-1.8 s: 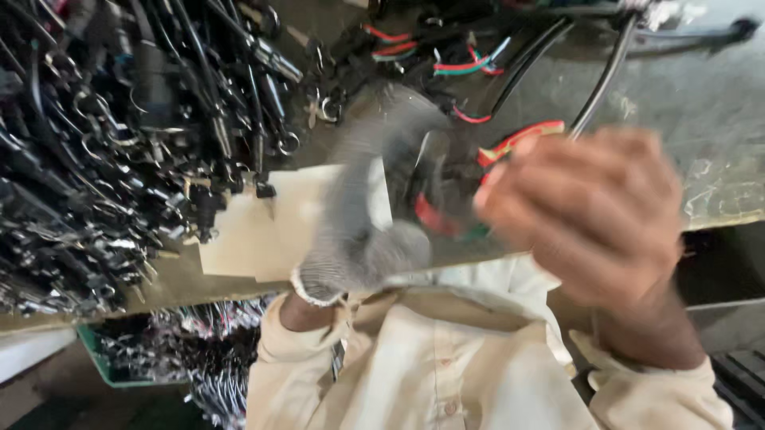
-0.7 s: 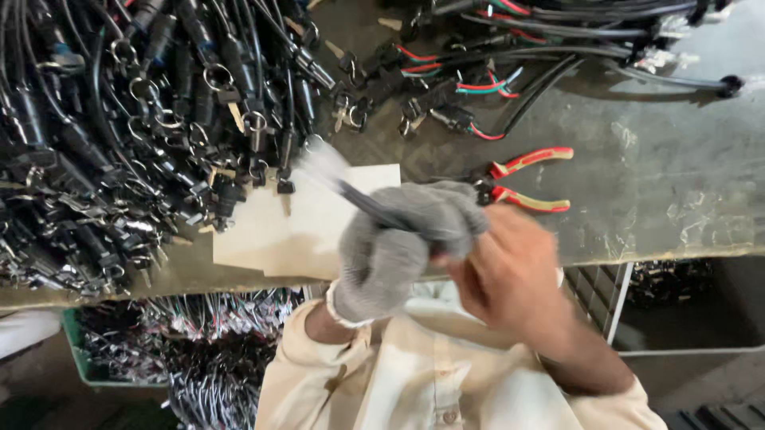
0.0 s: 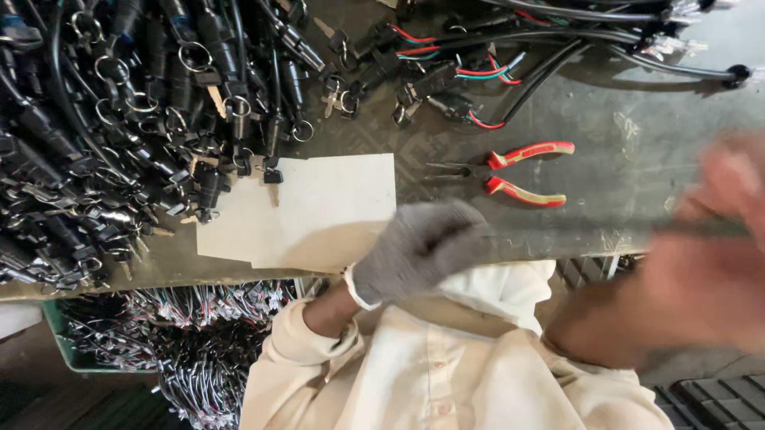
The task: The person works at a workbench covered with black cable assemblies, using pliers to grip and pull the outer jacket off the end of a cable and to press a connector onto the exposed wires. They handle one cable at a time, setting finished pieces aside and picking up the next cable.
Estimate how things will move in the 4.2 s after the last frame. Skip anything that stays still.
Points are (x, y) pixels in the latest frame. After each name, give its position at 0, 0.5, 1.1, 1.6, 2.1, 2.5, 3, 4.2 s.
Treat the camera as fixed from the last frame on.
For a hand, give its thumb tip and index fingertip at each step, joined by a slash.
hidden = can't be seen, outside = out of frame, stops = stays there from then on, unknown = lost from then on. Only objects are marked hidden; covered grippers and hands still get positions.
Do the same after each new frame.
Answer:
red and yellow pliers: (502, 173) (502, 173) (502, 173) (502, 173) (502, 173) (502, 173) (588, 200) (492, 235)
black key-switch cable: (574, 236) (396, 215) (371, 191) (365, 185) (359, 199) (425, 126) (525, 140) (522, 160)
left hand: (487, 243)/(489, 236) (454, 226)/(444, 204) (455, 239)/(444, 198) (483, 256)/(496, 211) (465, 267)/(471, 250) (449, 208)/(457, 171) (455, 246)/(469, 211) (436, 240)/(448, 195)
right hand: (715, 233)/(718, 210) (477, 230)/(476, 194) (466, 237)/(463, 201) (472, 236)/(451, 227) (467, 274)/(425, 243) (448, 269)/(479, 188) (507, 209)/(523, 195) (473, 240)/(494, 216)

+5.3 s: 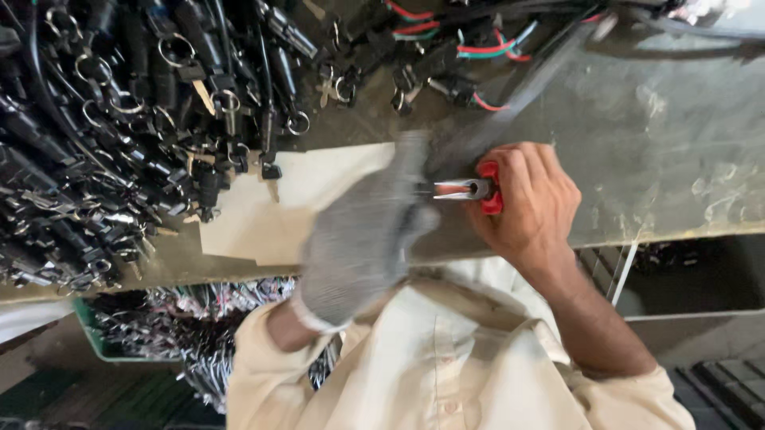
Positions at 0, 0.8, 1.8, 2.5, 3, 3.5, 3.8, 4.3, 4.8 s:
red and yellow pliers: (486, 189) (494, 171) (493, 154) stops
black key-switch cable: hidden hidden hidden hidden hidden hidden hidden outside (541, 112)
bunch of black cables with exposed colored wires: (508, 24) (508, 24) outside outside outside outside outside outside (454, 11)
left hand: (411, 230)/(393, 165) (437, 362)/(428, 323) (386, 76)/(370, 34) (252, 88)/(223, 82) (489, 138)/(508, 67) (438, 89)/(459, 47) (387, 110)/(397, 70) (388, 95)/(347, 22) (444, 202)/(455, 174)
right hand: (470, 193)/(491, 166) (461, 176)/(507, 142) outside outside unknown

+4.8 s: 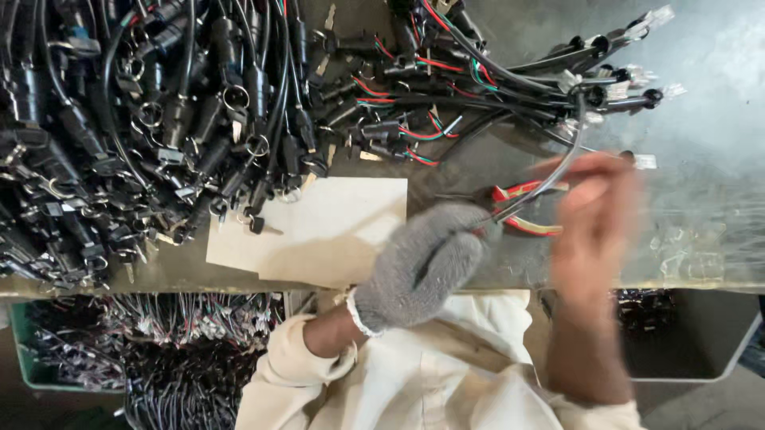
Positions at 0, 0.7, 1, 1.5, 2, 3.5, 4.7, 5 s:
black key-switch cable: (552, 179) (418, 230) (526, 263) (575, 309) (391, 199) (388, 197) (419, 155) (434, 132)
left hand: (465, 243)/(475, 221) (448, 240)/(451, 219) (519, 327)/(526, 268) (514, 318)/(516, 293) (461, 224)/(452, 199) (466, 250)/(459, 223) (479, 253)/(485, 222) (437, 229)/(448, 202)
right hand: (593, 173)/(590, 156) (443, 265)/(459, 256) (581, 298)/(543, 280) (749, 342)/(692, 295) (464, 251)/(471, 219) (478, 254)/(463, 229) (483, 259)/(480, 222) (471, 254)/(510, 198)

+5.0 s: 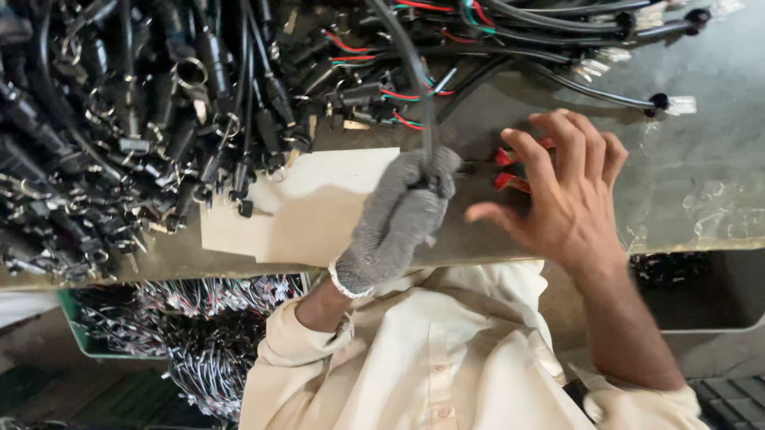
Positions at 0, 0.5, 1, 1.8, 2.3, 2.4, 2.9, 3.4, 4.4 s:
red and yellow pliers: (507, 168) (512, 205) (508, 209) (486, 223) (494, 219) (499, 221) (502, 175) (525, 164) (525, 164)
black key-switch cable: (418, 84) (557, 143) (527, 127) (538, 124) (551, 127) (564, 146) (365, 117) hidden hidden
left hand: (428, 197)/(441, 164) (459, 253)/(470, 200) (470, 263)/(458, 186) (446, 225)/(440, 179) (458, 240)/(453, 173) (464, 253)/(466, 179) (358, 170)/(343, 126) (369, 124)/(339, 65) (383, 182)/(430, 173)
right hand: (471, 220)/(512, 154) (492, 212)/(500, 190) (481, 212)/(497, 180) (465, 233)/(486, 206) (462, 203)/(491, 197) (450, 198)/(488, 192) (468, 193)/(505, 142) outside (452, 281)/(452, 256)

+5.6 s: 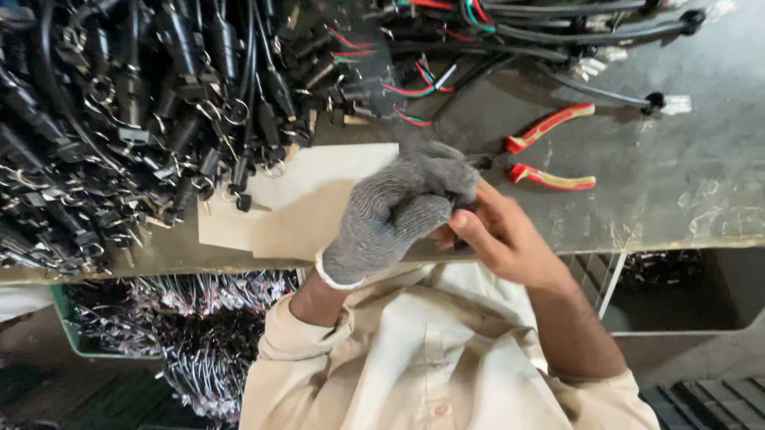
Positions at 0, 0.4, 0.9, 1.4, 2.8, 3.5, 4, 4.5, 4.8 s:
red and yellow pliers: (521, 159) (521, 159) (521, 159) (521, 159) (512, 210) (499, 212) (493, 222) (489, 229) (498, 234)
black key-switch cable: (406, 137) (350, 196) (344, 172) (361, 215) (545, 128) (536, 119) (535, 114) (547, 130) (562, 194)
left hand: (441, 203)/(449, 175) (458, 225)/(441, 196) (469, 209)/(453, 174) (461, 280)/(476, 245) (481, 260)/(479, 185) (474, 247)/(456, 168) (442, 221)/(447, 179) (464, 257)/(468, 182) (461, 272)/(486, 201)
right hand: (454, 218)/(442, 174) (476, 217)/(473, 181) (480, 205)/(458, 201) (445, 260)/(430, 242) (506, 210)/(497, 174) (487, 221)/(499, 183) (482, 228)/(498, 209) (474, 224)/(488, 201) (474, 231)/(489, 205)

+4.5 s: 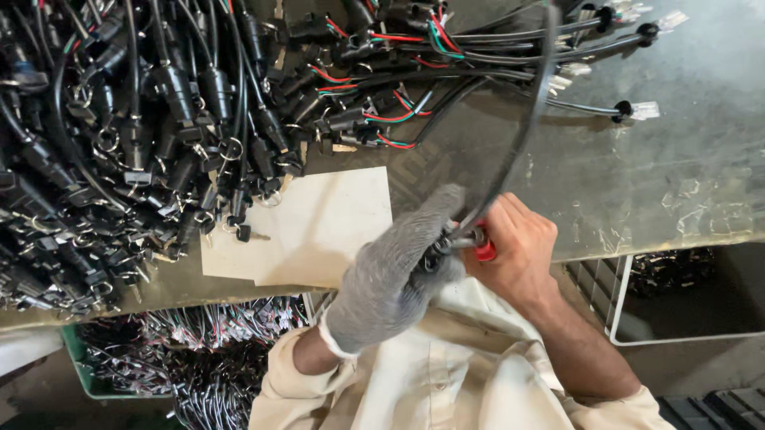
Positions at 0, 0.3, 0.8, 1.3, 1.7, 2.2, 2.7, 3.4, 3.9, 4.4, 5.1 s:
red and yellow pliers: (480, 241) (489, 245) (480, 176) (497, 169) stops
black key-switch cable: (520, 143) (541, 202) (239, 85) hidden hidden hidden hidden hidden hidden hidden hidden
black key-switch cable: hidden hidden hidden (567, 77) (505, 166) (406, 250) (527, 321) (453, 141) (318, 228) (349, 167) (355, 168)
left hand: (455, 270)/(450, 197) (453, 285)/(469, 214) (264, 171)/(179, 125) (402, 197)/(363, 135) (460, 268)/(468, 239) (309, 210)/(364, 211) (529, 343)/(508, 261) (430, 241)/(460, 218) (441, 247)/(412, 203) (455, 234)/(448, 203) (462, 264)/(473, 217)
right hand: (468, 238)/(478, 214) (468, 245)/(479, 218) (450, 191)/(481, 137) (520, 135)/(506, 125) (511, 202)/(468, 187) (427, 273)/(426, 248) (544, 355)/(513, 337) (543, 189)/(484, 157) (465, 234)/(461, 200) (466, 238)/(464, 202) (454, 243)/(440, 246)

